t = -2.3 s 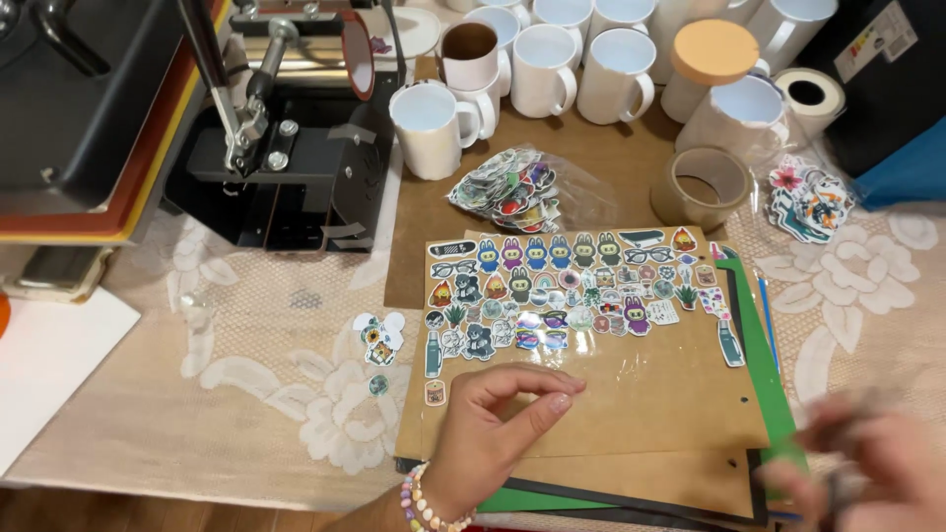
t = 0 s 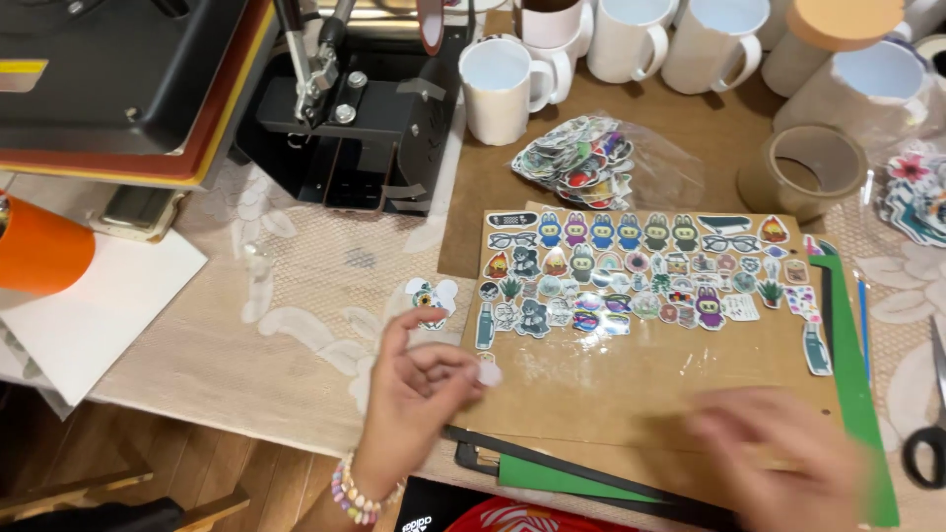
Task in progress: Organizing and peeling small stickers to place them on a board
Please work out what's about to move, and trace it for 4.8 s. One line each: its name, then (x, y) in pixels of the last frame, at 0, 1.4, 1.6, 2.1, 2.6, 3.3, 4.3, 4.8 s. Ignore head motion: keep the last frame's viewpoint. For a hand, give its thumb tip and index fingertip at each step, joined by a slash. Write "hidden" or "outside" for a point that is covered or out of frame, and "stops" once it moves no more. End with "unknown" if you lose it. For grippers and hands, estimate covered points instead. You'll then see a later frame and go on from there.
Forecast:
round teal sticker: (488, 375) (589, 431) (595, 434) (564, 455) (509, 367) (504, 353) (513, 355) (513, 355)
left hand: (478, 376)/(447, 320) (558, 470)/(576, 442) (573, 452)/(570, 427) (558, 460)/(561, 466) (506, 410)/(482, 358) (512, 411)/(495, 354) (456, 303)/(463, 290) (449, 273)/(454, 263)
right hand: (697, 422)/(694, 414) (586, 429)/(591, 446) (599, 450)/(608, 450) (566, 468)/(577, 442) (519, 383)/(522, 359) (512, 367)/(513, 347) unknown

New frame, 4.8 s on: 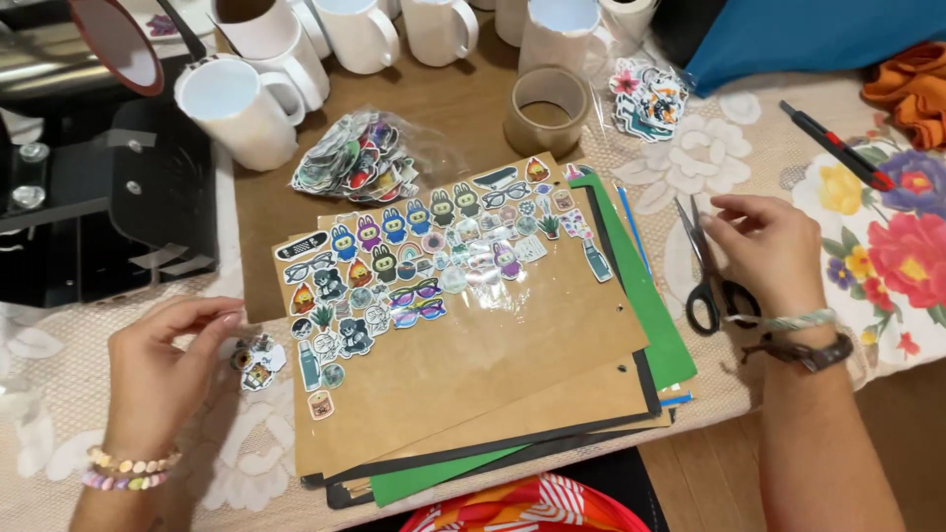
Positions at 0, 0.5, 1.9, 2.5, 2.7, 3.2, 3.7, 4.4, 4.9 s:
round pink sticker with dark center: hidden (351, 343) (476, 449) (468, 406) (469, 408) (419, 402) (362, 364) (356, 361) (347, 370)
left hand: (235, 320)/(237, 307) (343, 360)/(343, 324) (471, 445)/(493, 432) (451, 426)/(464, 411) (436, 426)/(443, 424) (378, 443)/(365, 451) (363, 411)/(338, 380) (381, 421)/(351, 367) (226, 341)/(220, 326)
right hand: (705, 219)/(711, 205) (682, 200)/(690, 200) (495, 454)/(475, 448) (486, 416)/(494, 410) (483, 405)/(497, 418) (428, 398)/(437, 412) (365, 354)/(382, 375) (374, 359)/(386, 363) (447, 351)/(445, 318)

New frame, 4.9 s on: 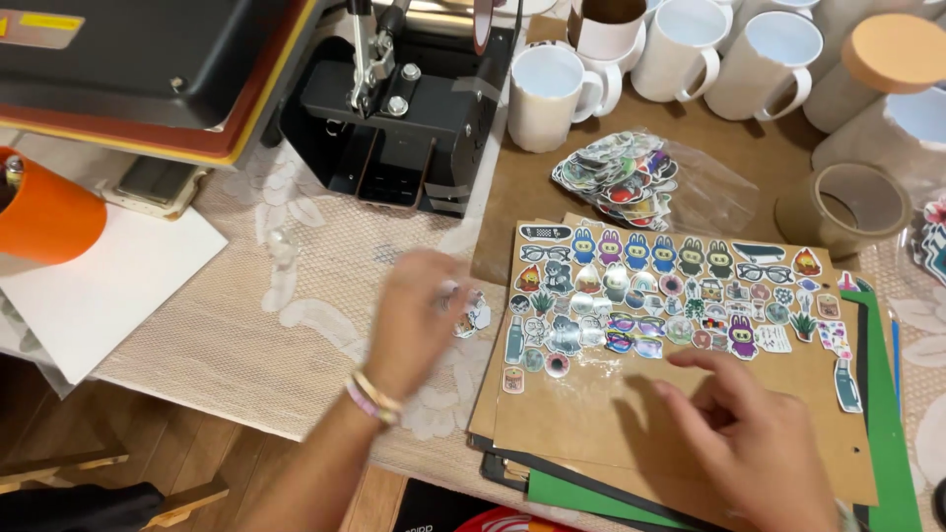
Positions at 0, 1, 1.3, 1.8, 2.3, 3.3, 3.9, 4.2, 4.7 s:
strip of clear tape: hidden (457, 236) (616, 353) (688, 365) (697, 366) (686, 355) (707, 401) (717, 421) (726, 428)
left hand: (476, 288)/(475, 272) (460, 241)/(454, 242) (586, 353)/(575, 351) (670, 359)/(657, 354) (680, 356)/(668, 353) (668, 348)/(654, 344) (659, 414)/(675, 430) (689, 422)/(720, 455) (693, 447)/(714, 453)
right hand: (662, 397)/(669, 364) (734, 422)/(745, 405) (660, 401)/(678, 333) (703, 373)/(708, 367) (717, 371)/(724, 364) (709, 359)/(713, 361) (745, 397)/(744, 385) (748, 418)/(743, 404) (753, 425)/(748, 412)

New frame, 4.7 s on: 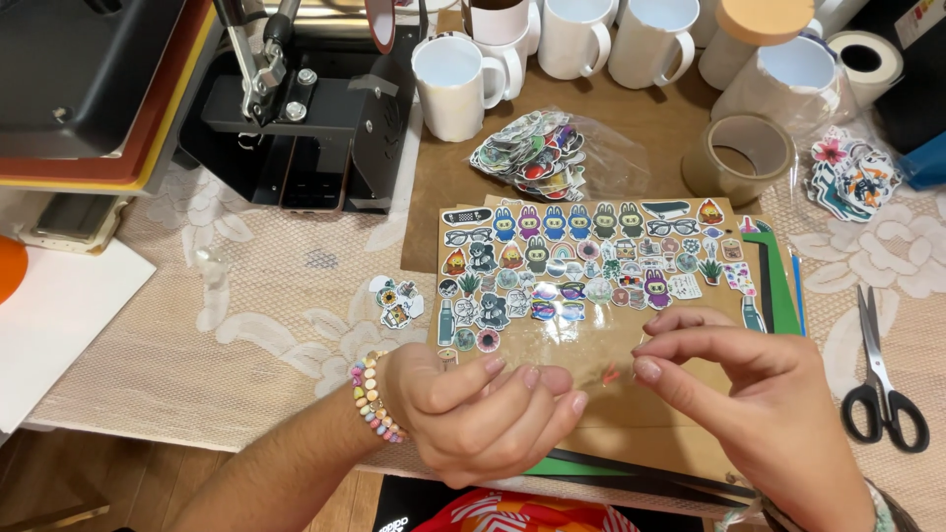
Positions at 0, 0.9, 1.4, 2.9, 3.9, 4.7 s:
strip of clear tape: (606, 374) (607, 372) (601, 372) (586, 391) (588, 383) (591, 380)
left hand: (561, 393)/(579, 396) (570, 379)/(576, 299) (576, 369)/(582, 322) (549, 392)/(558, 380) (555, 390)/(555, 375) (570, 388)/(572, 369)
right hand: (643, 369)/(637, 358) (621, 395)/(641, 378) (619, 389)/(634, 380) (651, 398)/(631, 401) (614, 388)/(627, 382) (617, 392)/(626, 378)

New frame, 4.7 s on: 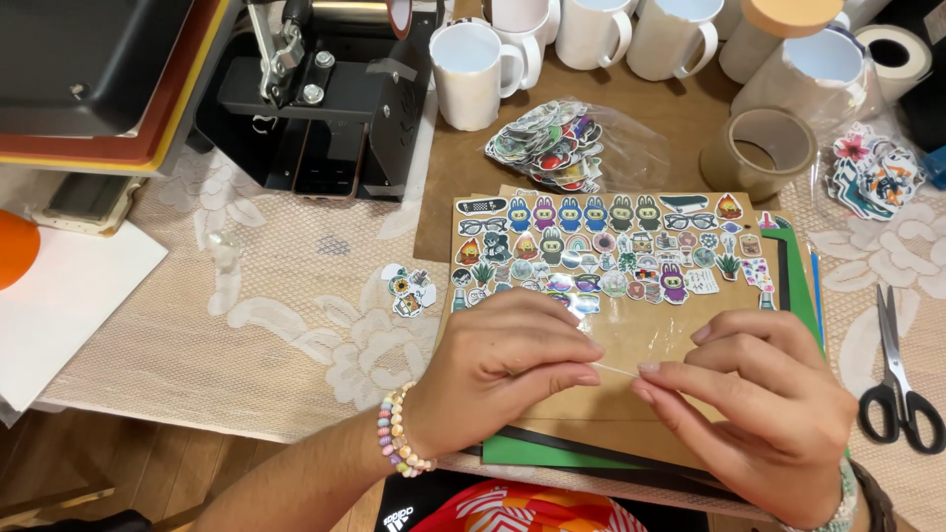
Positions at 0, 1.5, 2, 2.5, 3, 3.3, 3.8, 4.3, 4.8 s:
black-handled scissors: (894, 372) (897, 365) outside (675, 429) (669, 427) (675, 419) (667, 424) (677, 408) (666, 408)
strip of clear tape: (616, 371) (604, 366) (637, 370) (653, 369) (641, 361) (649, 363) (632, 358) hidden hidden
left hand: (596, 378)/(599, 359) (589, 376)/(594, 364) (618, 376)/(618, 366) (640, 375)/(641, 364) (629, 366)/(628, 354) (631, 384)/(628, 347) (615, 363)/(620, 353) (600, 378)/(588, 318) (611, 366)/(608, 340)
right hand: (642, 384)/(652, 369) (888, 381)/(906, 354) (906, 424)/(935, 382) (634, 481)/(645, 450) (626, 467)/(653, 446) (633, 444)/(651, 445) (622, 455)/(641, 455) (666, 412)/(660, 414) (698, 455)/(695, 413)

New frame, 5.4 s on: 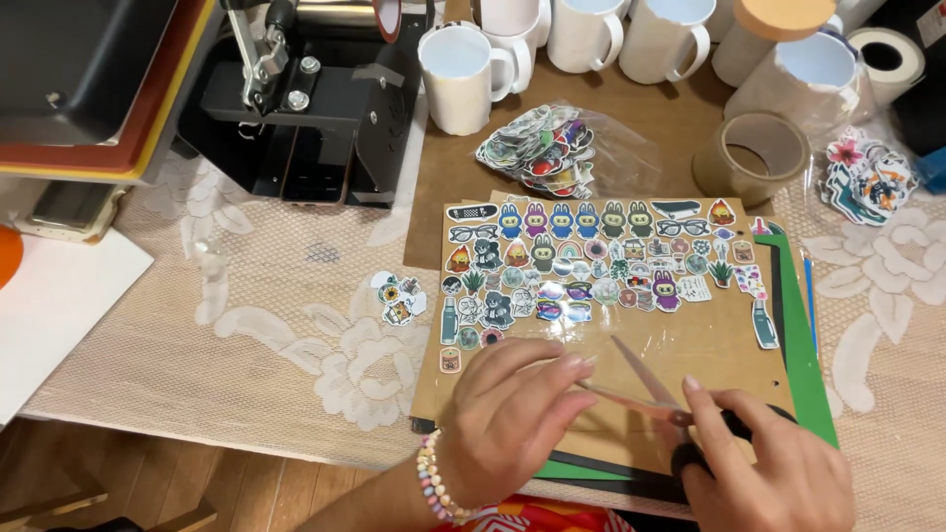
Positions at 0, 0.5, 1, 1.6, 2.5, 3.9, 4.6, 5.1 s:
black-handled scissors: (674, 415) (813, 395) hidden hidden (858, 354) stops
orange and white picture sticker: (396, 312) (396, 312) (396, 312) (388, 311) (435, 302) (554, 302) (549, 504) (553, 506)
left hand: (589, 390)/(570, 363) (510, 373)/(492, 327) (360, 344)/(318, 292) (358, 347)/(318, 287) (446, 371)/(421, 352) (457, 412)/(368, 304) (550, 491)/(449, 378) (548, 489)/(458, 380)
right hand: (721, 424)/(695, 379) (798, 427)/(828, 376) unknown

